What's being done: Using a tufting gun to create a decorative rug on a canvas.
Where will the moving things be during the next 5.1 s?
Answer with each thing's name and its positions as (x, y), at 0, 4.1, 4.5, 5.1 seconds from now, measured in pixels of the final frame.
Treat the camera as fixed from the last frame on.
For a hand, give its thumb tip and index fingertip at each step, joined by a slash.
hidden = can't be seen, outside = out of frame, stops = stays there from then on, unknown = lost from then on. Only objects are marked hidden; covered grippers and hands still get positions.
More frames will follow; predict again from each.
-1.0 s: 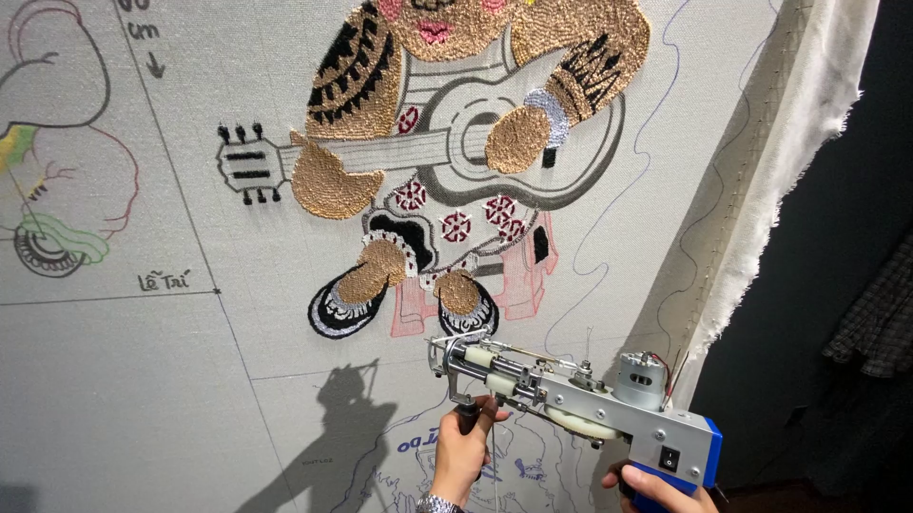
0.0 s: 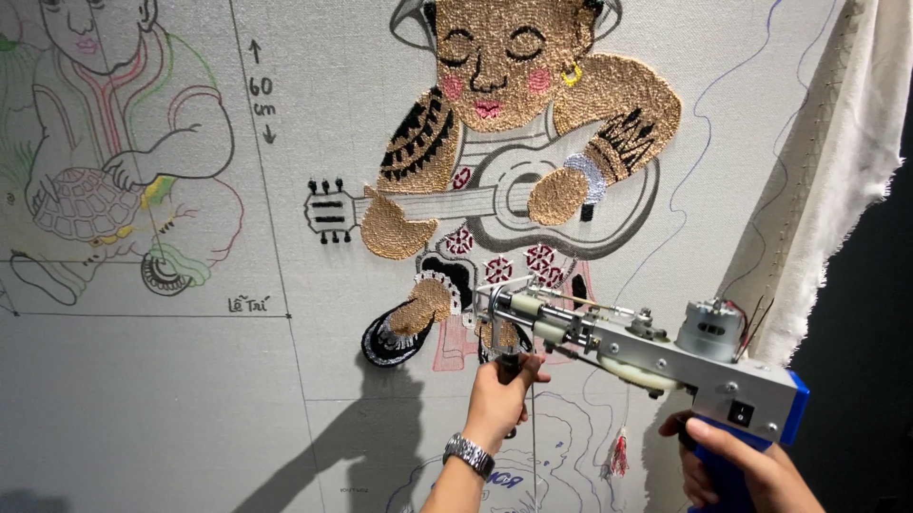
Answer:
silver and blue tufting gun: (659, 363) hidden (441, 356) (429, 343)
thin metal tweezers: (752, 328) (451, 172) stops
right hand: (698, 427)/(683, 437) (446, 177)/(444, 170) (445, 181)/(442, 173) (439, 174)/(439, 166)

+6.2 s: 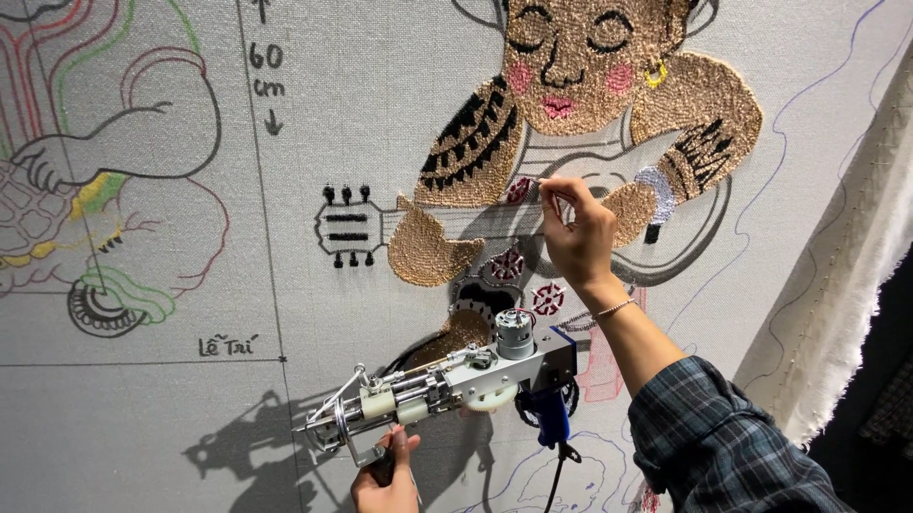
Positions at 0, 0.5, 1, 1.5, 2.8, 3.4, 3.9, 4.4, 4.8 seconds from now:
silver and blue tufting gun: (472, 380) (476, 357) (475, 352) (473, 357) (473, 368) (473, 369) (471, 371) stops
thin metal tweezers: (549, 184) (549, 183) (551, 185) (547, 184) (556, 182) (547, 184) (552, 184) (546, 205) (546, 202)
left hand: (400, 434)/(397, 432) (406, 408)/(407, 403) (405, 402)/(405, 397) (403, 407)/(404, 403) (403, 416)/(404, 414) (403, 419)/(404, 413) (402, 420)/(402, 416) stops

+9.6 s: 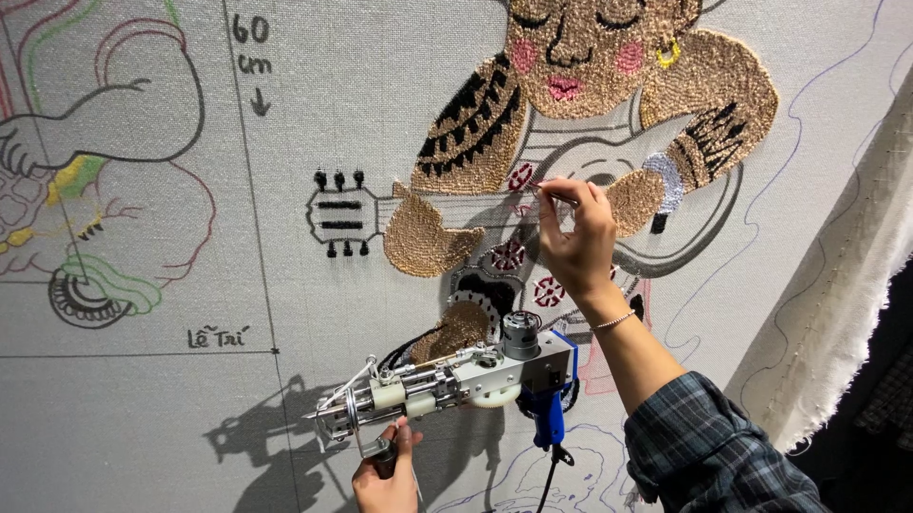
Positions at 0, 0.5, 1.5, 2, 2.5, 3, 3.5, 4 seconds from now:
silver and blue tufting gun: (478, 379) (481, 380) (486, 385) (488, 388) (487, 388) (487, 394) (488, 404) (479, 406)
thin metal tweezers: (551, 191) (562, 200) (540, 206) (547, 200) (548, 206) (570, 193) (532, 218) (570, 233)
left hand: (406, 430)/(403, 425) (406, 433)/(403, 425) (405, 433)/(403, 430) (408, 436)/(406, 434) (407, 434)/(405, 434) (406, 443)/(402, 438) (407, 455)/(403, 451) (399, 469)/(395, 464)
right hand: (544, 197)/(546, 191) (544, 205)/(546, 201) (530, 215)/(523, 224) (535, 211)/(531, 197) (536, 218)/(530, 211) (554, 200)/(549, 189) (513, 244)/(536, 235) (563, 246)/(565, 263)

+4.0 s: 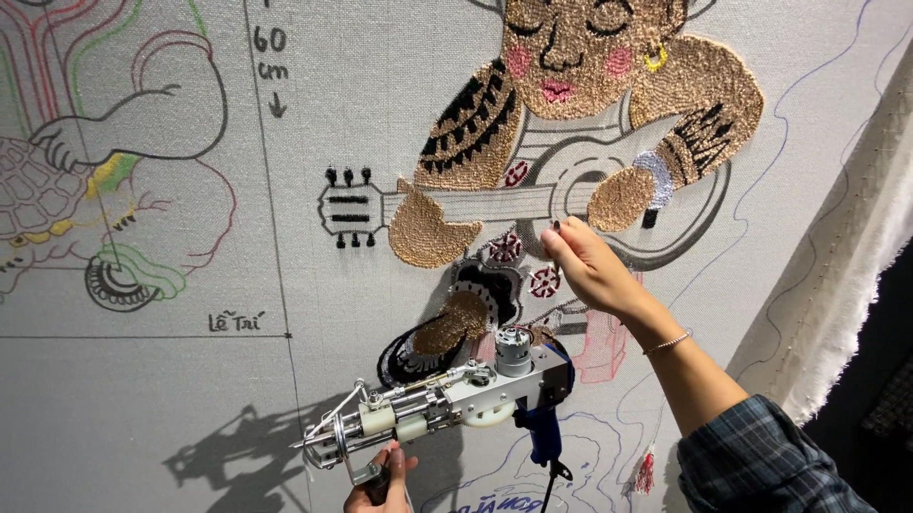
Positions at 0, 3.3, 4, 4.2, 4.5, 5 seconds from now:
silver and blue tufting gun: (474, 396) (465, 418) (477, 414) (482, 415) (490, 421) (515, 429)
thin metal tweezers: (555, 227) (563, 192) (573, 348) (564, 364) (572, 377) (606, 389)
left hand: (395, 455)/(391, 450) (381, 465)/(372, 461) (394, 470)/(389, 466) (402, 470)/(396, 467) (406, 477)/(402, 472) (429, 480)/(421, 474)
right hand: (547, 240)/(550, 256) (547, 204)/(546, 190) (580, 336)/(579, 333) (578, 355)/(572, 351) (587, 370)/(574, 366) (611, 396)/(611, 383)

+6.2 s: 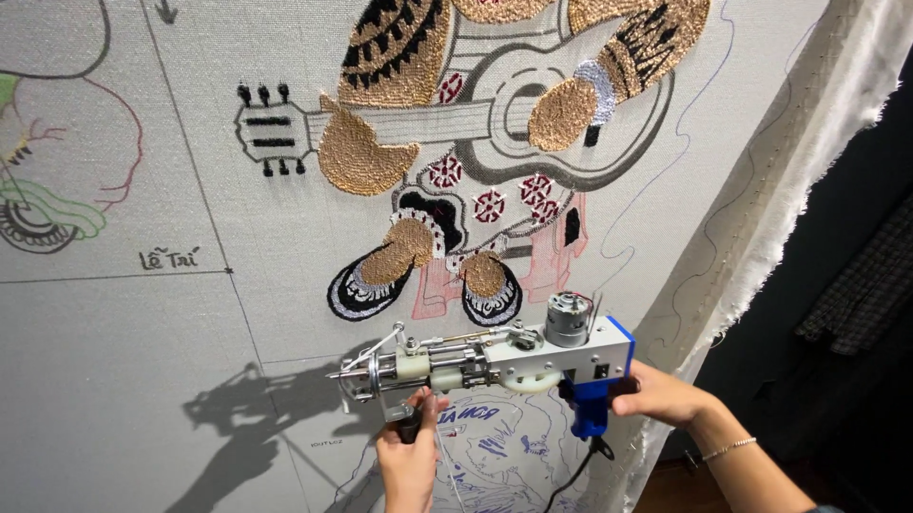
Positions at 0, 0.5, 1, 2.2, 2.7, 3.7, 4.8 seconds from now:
silver and blue tufting gun: (516, 362) (537, 379) (532, 381) (559, 225) (582, 216) (585, 180) (580, 122)
thin metal tweezers: (593, 316) (606, 347) (598, 359) (629, 193) (646, 179) (672, 141) (703, 64)
white yarn strand: (449, 473) (449, 473) (449, 473) hidden hidden hidden (496, 281)
left hand: (431, 400)/(430, 393) (459, 393)/(468, 389) (463, 384)/(473, 391) (477, 241)/(466, 241) (497, 225)/(490, 234) (499, 166)/(505, 180) (466, 131)/(473, 135)
right hand: (618, 405)/(577, 370) (611, 409)/(589, 415) (593, 414)/(583, 422) (620, 224)/(588, 240) (649, 222)/(612, 252) (653, 210)/(631, 231) (501, 317)/(505, 319)

